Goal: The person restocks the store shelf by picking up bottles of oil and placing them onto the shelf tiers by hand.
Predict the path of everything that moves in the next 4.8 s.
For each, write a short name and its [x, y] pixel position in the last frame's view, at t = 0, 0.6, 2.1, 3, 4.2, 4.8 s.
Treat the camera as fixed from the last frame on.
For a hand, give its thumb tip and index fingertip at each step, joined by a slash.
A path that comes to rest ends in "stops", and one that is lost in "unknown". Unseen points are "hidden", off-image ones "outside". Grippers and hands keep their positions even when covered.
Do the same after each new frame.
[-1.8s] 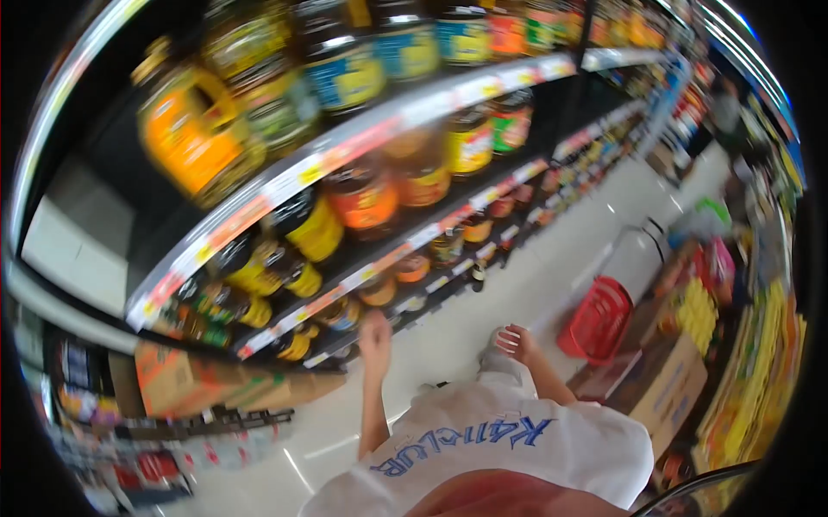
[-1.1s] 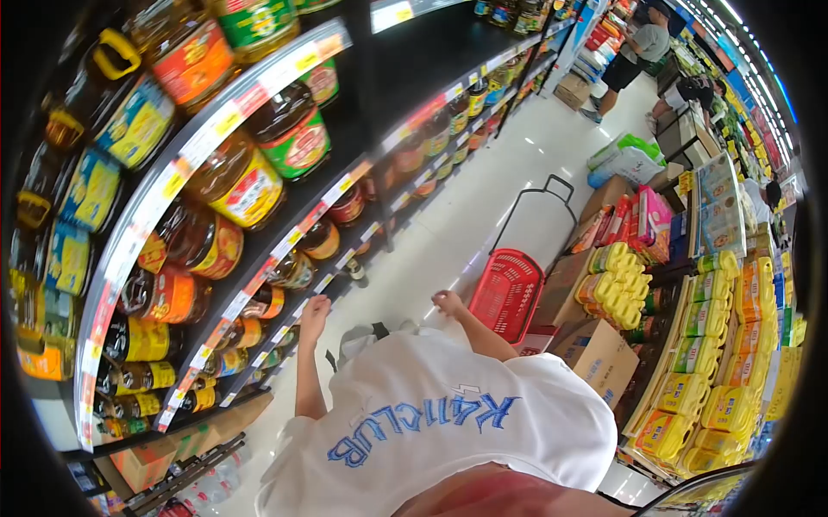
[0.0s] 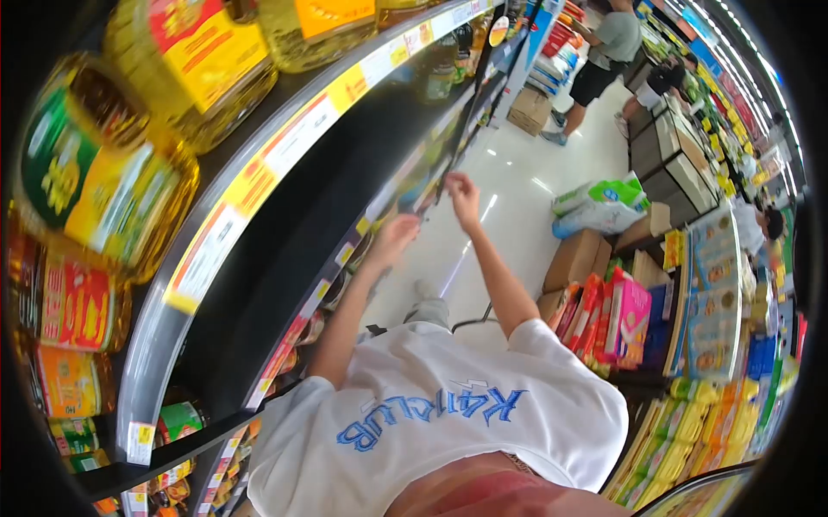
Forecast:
green-label oil bottle with green cap: [441, 75] [435, 67] [319, 507] outside hidden hidden
left hand: [415, 229]/[419, 223] [428, 59]/[415, 59] outside outside unknown
right hand: [448, 181]/[448, 175] [442, 97]/[444, 80] [310, 500]/[299, 493] outside unknown

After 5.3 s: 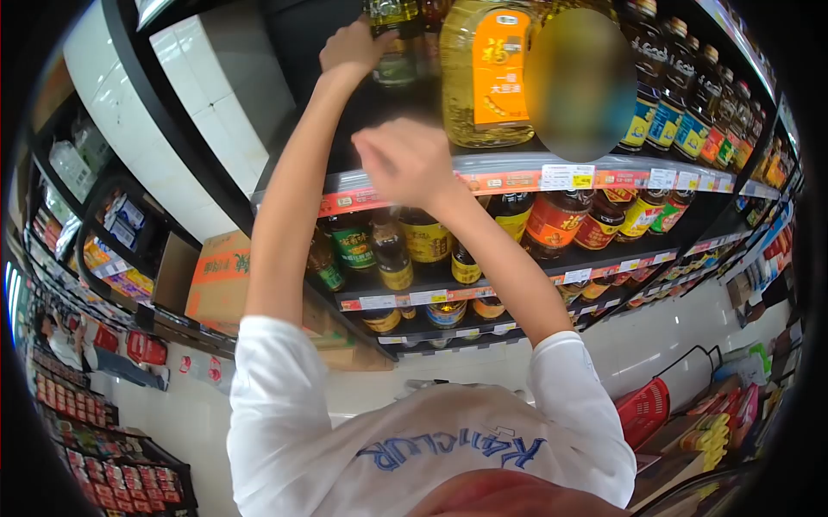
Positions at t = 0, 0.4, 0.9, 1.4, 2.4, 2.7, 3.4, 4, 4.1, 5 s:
blue-label oil bottle with yellow cap: hidden hidden hidden hidden [745, 201] [745, 201] [747, 207] [749, 212] [751, 218] [738, 268]
left hand: [400, 35]/[369, 27] [422, 353]/[422, 357] [570, 289]/[567, 288] [636, 339]/[635, 336] [722, 285]/[721, 285] [744, 254]/[743, 253] [757, 198]/[752, 190] [761, 215]/[758, 200] [764, 222]/[764, 204] [747, 258]/[737, 256]
right hand: [364, 153]/[366, 149] [468, 354]/[467, 350] [610, 356]/[607, 350] [650, 344]/[646, 342] [715, 291]/[712, 291] [736, 263]/[733, 263] [756, 222]/[757, 222] [752, 219]/[755, 209] [752, 226]/[753, 215] [748, 259]/[740, 257]

